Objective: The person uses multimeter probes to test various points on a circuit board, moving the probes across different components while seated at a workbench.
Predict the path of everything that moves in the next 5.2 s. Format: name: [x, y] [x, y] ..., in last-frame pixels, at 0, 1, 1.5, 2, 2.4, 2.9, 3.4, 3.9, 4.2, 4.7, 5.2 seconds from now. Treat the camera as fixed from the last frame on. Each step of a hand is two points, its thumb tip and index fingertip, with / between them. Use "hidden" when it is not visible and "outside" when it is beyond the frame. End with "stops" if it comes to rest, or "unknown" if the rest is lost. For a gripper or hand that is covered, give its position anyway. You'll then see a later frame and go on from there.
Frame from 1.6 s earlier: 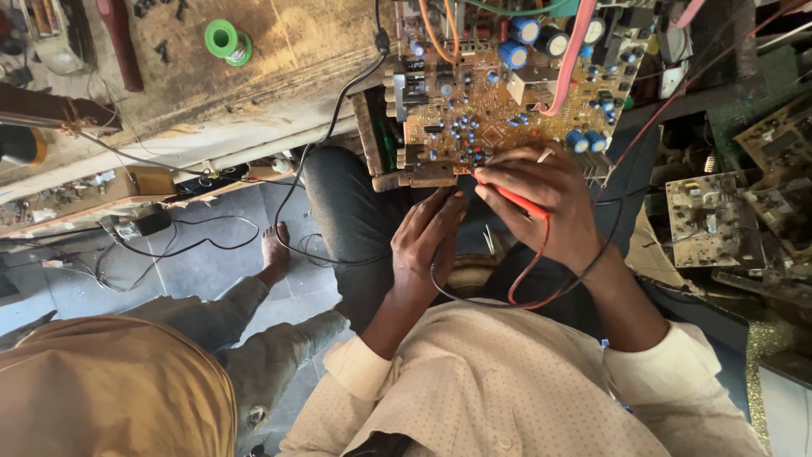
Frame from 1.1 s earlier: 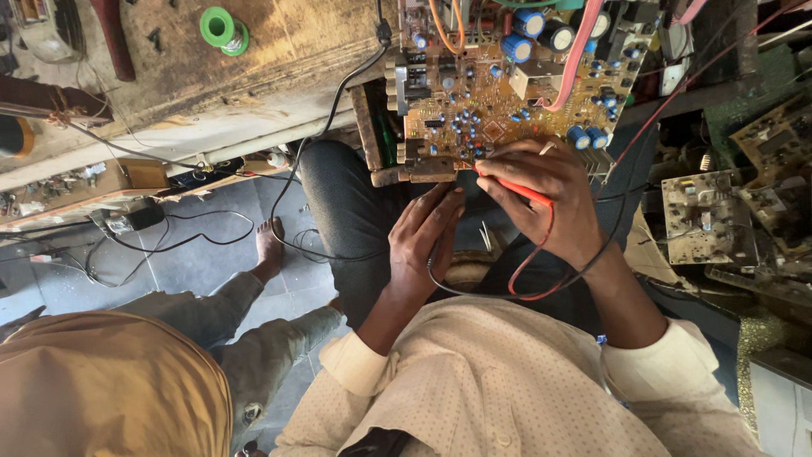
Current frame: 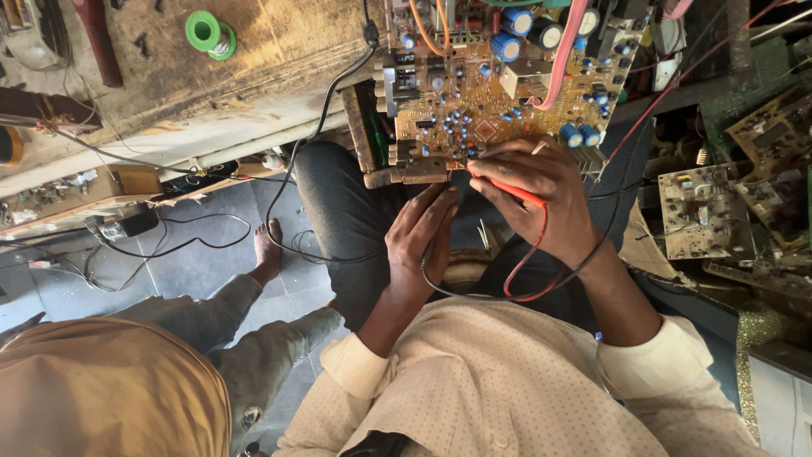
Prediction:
black multimeter probe: [439, 221] [443, 211] [453, 205] [447, 212] stops
left hand: [450, 208]/[451, 189] [447, 214]/[459, 191] [463, 196]/[467, 174] [451, 208]/[459, 188] stops
right hand: [474, 186]/[474, 165] [481, 197]/[477, 170] [492, 182]/[493, 156] [481, 191]/[479, 168] [481, 184]/[479, 166] [481, 187]/[484, 165] [481, 187]/[479, 164] [477, 187]/[473, 166] [477, 187]/[471, 168] [480, 189]/[474, 170] [482, 185]/[480, 165]

